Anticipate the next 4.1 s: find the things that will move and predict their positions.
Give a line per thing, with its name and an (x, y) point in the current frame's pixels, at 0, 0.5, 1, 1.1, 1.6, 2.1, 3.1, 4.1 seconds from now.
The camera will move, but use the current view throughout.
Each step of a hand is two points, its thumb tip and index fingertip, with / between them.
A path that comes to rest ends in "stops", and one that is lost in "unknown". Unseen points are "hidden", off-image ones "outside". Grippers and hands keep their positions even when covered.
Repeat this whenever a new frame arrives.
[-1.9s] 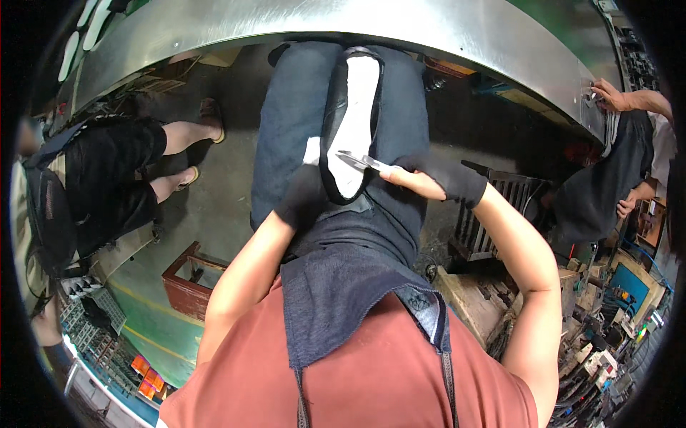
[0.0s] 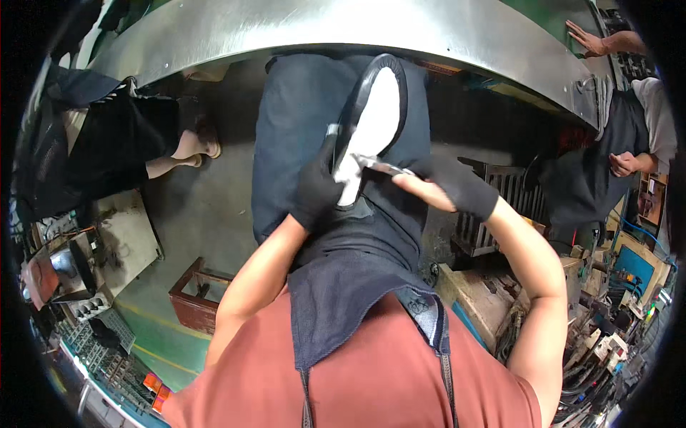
metal lasting pliers: (381, 166) (376, 172) (368, 187) (338, 216) (366, 151) (351, 210) (405, 157) (424, 154)
black shoe with white insole: (370, 128) (363, 125) (343, 119) (352, 122) (355, 124) (371, 125) outside outside
black shoe with white insole: hidden hidden hidden hidden hidden hidden outside (289, 145)
left hand: (353, 167)/(334, 129) (340, 173)/(348, 164) (338, 144)/(314, 117) (332, 140)/(330, 121) (329, 129)/(332, 133) (375, 153)/(347, 108) outside (262, 127)/(249, 85)
right hand: (405, 175)/(411, 184) (397, 178)/(410, 183) (391, 197)/(417, 185) (366, 204)/(385, 189) (387, 165)/(391, 176) (375, 208)/(386, 184) (413, 167)/(401, 190) (432, 162)/(407, 187)

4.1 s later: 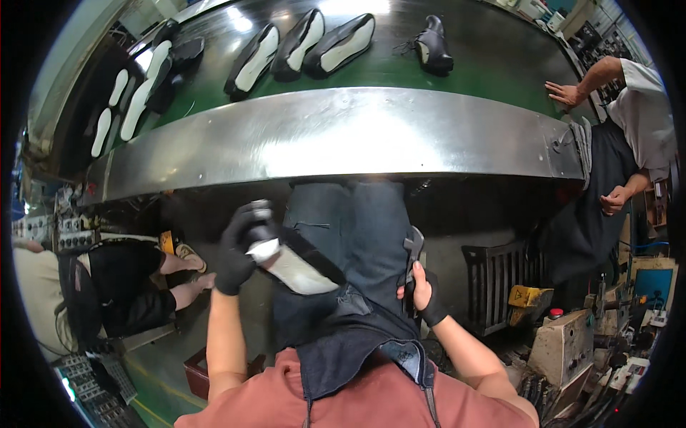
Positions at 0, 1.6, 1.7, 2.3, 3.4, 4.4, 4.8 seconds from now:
metal lasting pliers: (413, 257) (345, 291) (357, 309) hidden (347, 255) (367, 283) (362, 288)
black shoe with white insole: (295, 260) (326, 268) (326, 275) (342, 318) (346, 252) (344, 253) (356, 247)
left hand: (275, 244)/(266, 211) (335, 255)/(344, 230) (341, 283)/(341, 233) (310, 290)/(336, 268) (352, 273)/(322, 243) (320, 281)/(337, 272) (339, 270)/(344, 260)
right hand: (419, 263)/(400, 286) (344, 306)/(348, 302) (346, 319)/(349, 310) (372, 359)/(377, 339) (357, 261)/(385, 259) (380, 291)/(390, 296) (373, 297)/(385, 298)

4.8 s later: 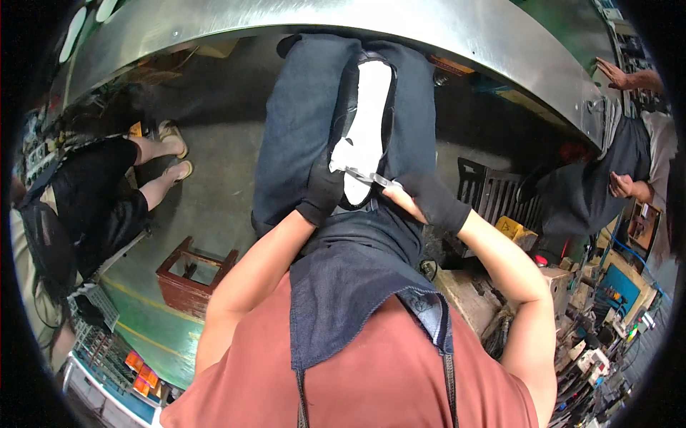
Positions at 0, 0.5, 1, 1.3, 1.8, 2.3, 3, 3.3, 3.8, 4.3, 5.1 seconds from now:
metal lasting pliers: (373, 179) (390, 155) (409, 191) (414, 180) (378, 164) (394, 162) (386, 137) (419, 146) (362, 207) (413, 176) (399, 175)
black shoe with white insole: (363, 128) (359, 136) (353, 139) (351, 127) (372, 122) (359, 106) (369, 116) (374, 117) (375, 115) (346, 108) outside
left hand: (339, 154)/(345, 143) (321, 160)/(352, 160) (317, 202)/(308, 149) (343, 111)/(337, 68) (362, 182)/(334, 138) (359, 131)/(326, 96) (356, 111)/(359, 107) (364, 118)/(346, 87) (378, 164)/(353, 92) (370, 119)/(340, 46) outside
right hand: (388, 193)/(397, 195) (405, 173)/(417, 183) (430, 208)/(444, 207) (422, 210)/(427, 217) (393, 178)/(413, 172) (410, 182)/(429, 181) (399, 165)/(412, 155) (444, 171)/(463, 164) (389, 211)/(404, 186) (410, 190)/(400, 200) (407, 185)/(398, 203)

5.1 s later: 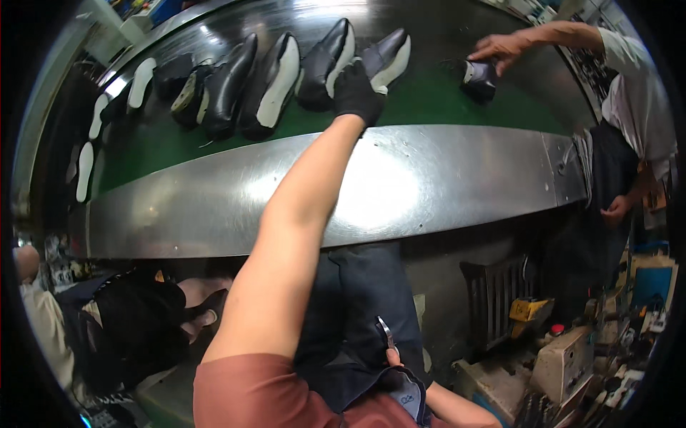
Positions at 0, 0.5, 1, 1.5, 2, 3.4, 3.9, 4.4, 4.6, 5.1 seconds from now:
metal lasting pliers: (386, 336) (393, 326) (390, 325) (345, 332) (355, 338) (348, 317) (350, 335) (338, 335) (347, 348) (368, 378)
black shoe with white insole: (379, 64) (357, 119) (300, 373) (312, 402) (320, 403) (329, 379) (320, 397) (316, 394) (336, 387) (342, 399)
left hand: (386, 89)/(354, 58) (324, 136)/(325, 120) (319, 334)/(314, 303) (305, 290)/(347, 293) (296, 302)/(349, 304) (301, 279)/(342, 282) (292, 312)/(339, 299) (296, 319)/(339, 314) (293, 373)/(318, 342) (313, 401)/(336, 364)
right hand: (392, 344)/(390, 357) (394, 341)/(390, 353) (389, 340)/(386, 353) (355, 346)/(340, 351) (368, 349)/(351, 356) (358, 324)/(346, 341) (355, 352)/(350, 352) (339, 354)/(341, 354) (357, 411)/(360, 400) (376, 426)/(382, 409)

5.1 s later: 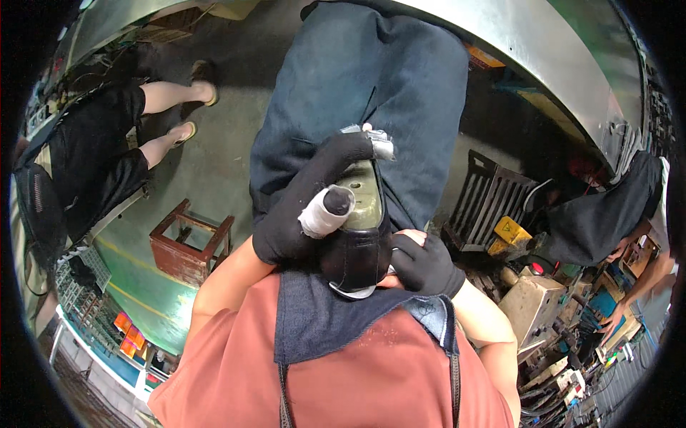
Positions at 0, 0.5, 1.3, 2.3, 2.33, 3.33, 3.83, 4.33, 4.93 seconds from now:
metal lasting pliers: (399, 199) (409, 251) (413, 92) (409, 117) (413, 119) (383, 154) (398, 148) (377, 161) (430, 165)
black shoe with white insole: (355, 223) (364, 215) (367, 114) (381, 101) (380, 101) (382, 98) (379, 104) (385, 101) (393, 103)
left hand: (343, 196)/(380, 150) (359, 130)/(382, 145) (339, 69)/(339, 58) (375, 93)/(353, 53) (378, 93)/(355, 53) (353, 127)/(368, 131) (358, 162)/(364, 139) (364, 172)/(367, 151) (384, 105)/(372, 51)
right hand: (378, 282)/(393, 257) (401, 265)/(420, 244) (420, 131)/(416, 144) (424, 122)/(433, 167) (429, 120)/(442, 161) (394, 169)/(411, 173) (411, 167)/(416, 167) (383, 207)/(400, 189) (438, 197)/(444, 208)

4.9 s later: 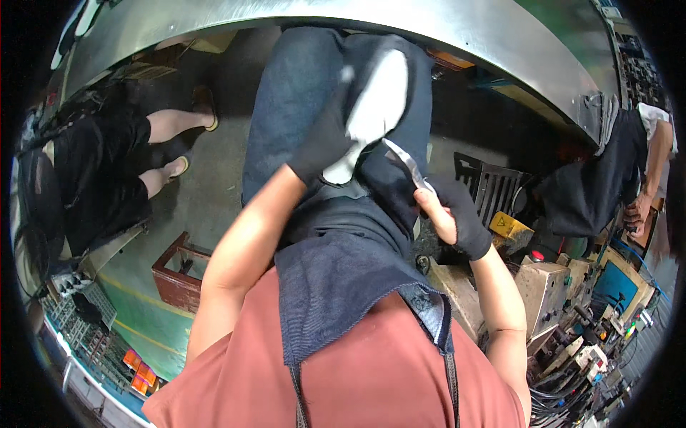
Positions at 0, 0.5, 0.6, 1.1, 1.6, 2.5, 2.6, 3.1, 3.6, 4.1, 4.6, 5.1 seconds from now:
metal lasting pliers: (407, 165) (382, 147) (390, 150) (336, 206) (396, 135) (406, 137) (409, 140) (361, 191) (404, 167) (415, 160) (400, 153) (399, 149)
black shoe with white insole: (367, 112) (380, 105) (381, 104) (366, 99) (380, 111) (383, 107) (382, 107) (379, 107) (380, 112) (352, 104) hidden hidden
left hand: (359, 115)/(342, 68) (369, 170)/(342, 118) (376, 161)/(348, 109) (357, 122)/(342, 92) (341, 91)/(363, 114) (366, 113)/(352, 87) (372, 115)/(354, 84) (367, 173)/(346, 84) (371, 111)/(361, 90) (360, 129)/(341, 78) unknown
right hand: (418, 193)/(427, 204) (398, 161)/(418, 161) (405, 163)/(421, 154) (373, 191)/(388, 174) (410, 147)/(403, 166) (427, 157)/(440, 149) (434, 158)/(448, 149) (385, 205)/(404, 177) (415, 194)/(419, 202) (410, 177)/(398, 194) (400, 170)/(385, 189) (400, 164)/(392, 189)

